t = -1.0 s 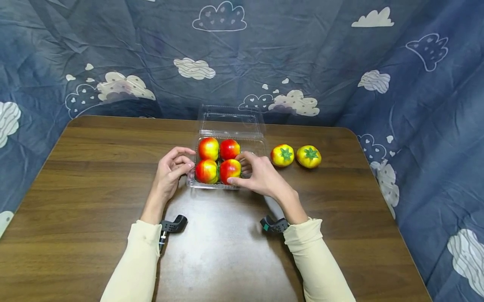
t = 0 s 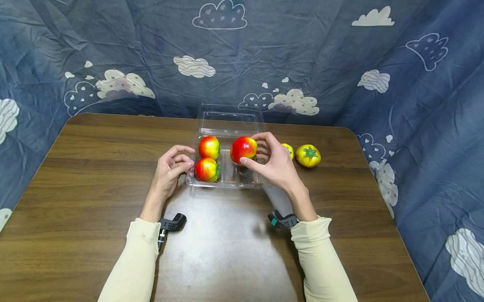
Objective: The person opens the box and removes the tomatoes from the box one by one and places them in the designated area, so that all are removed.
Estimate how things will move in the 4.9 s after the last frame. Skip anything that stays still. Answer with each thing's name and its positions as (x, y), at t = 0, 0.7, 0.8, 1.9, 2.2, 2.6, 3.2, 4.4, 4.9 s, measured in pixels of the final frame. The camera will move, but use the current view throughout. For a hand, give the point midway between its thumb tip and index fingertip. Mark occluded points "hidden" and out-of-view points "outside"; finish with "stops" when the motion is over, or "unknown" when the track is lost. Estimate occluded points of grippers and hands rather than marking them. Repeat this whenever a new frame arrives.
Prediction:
red and yellow tomato: (244, 150) (260, 144) (264, 142) (310, 135) (321, 136) (335, 139) (337, 148) (335, 155) (335, 155)
right hand: (253, 150) (264, 142) (269, 141) (312, 132) (324, 133) (339, 137) (341, 146) (343, 137) (326, 135)

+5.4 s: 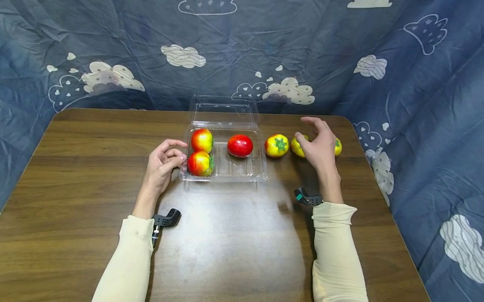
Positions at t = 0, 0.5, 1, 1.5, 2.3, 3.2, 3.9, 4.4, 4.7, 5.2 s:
red and yellow tomato: (240, 146) (240, 146) (240, 146) (238, 147) (237, 152) (244, 143) (251, 138) (280, 146) (286, 157) (282, 165)
right hand: (306, 127) (285, 131) (256, 142) (245, 148) (241, 151) (247, 142) (257, 136) (283, 145) (288, 155) (284, 164)

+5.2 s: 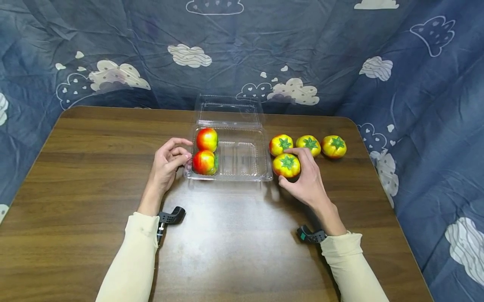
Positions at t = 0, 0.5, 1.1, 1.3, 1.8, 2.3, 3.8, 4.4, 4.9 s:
right hand: (289, 164) (286, 169) (286, 168) (286, 165) (290, 162) (285, 163) (222, 142) (217, 155) (213, 161)

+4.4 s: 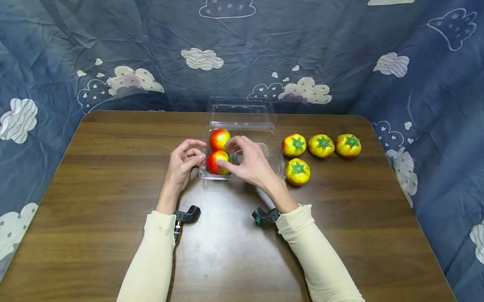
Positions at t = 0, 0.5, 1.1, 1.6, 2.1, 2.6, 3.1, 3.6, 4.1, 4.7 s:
red and yellow tomato: (219, 163) (219, 163) (218, 160) (221, 155) (226, 152) (232, 149) (249, 141) (281, 144) (320, 153) (327, 161)
right hand: (230, 155) (227, 161) (226, 158) (226, 153) (230, 151) (235, 148) (251, 140) (283, 141) (321, 149) (328, 158)

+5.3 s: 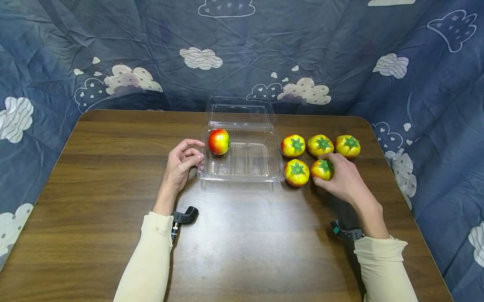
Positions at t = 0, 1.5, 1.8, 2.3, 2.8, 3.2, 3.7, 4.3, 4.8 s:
right hand: (324, 168) (313, 154) (303, 149) (278, 140) (246, 130) (236, 130) (232, 136) (227, 142) (226, 143)

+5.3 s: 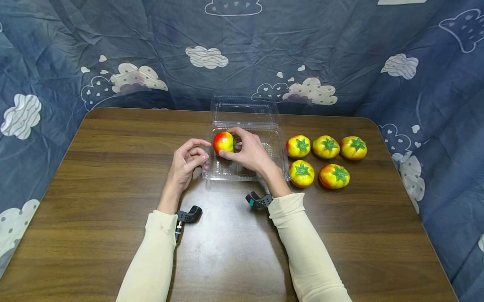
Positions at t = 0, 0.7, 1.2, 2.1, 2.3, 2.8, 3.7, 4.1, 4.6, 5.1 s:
red and yellow tomato: (224, 143) (226, 140) (230, 140) (250, 133) (257, 132) (290, 137) (386, 152) (385, 155) (369, 168) (366, 171)
right hand: (230, 143) (232, 140) (231, 140) (252, 132) (259, 130) (292, 135) (386, 146) (384, 151) (370, 165) (367, 166)

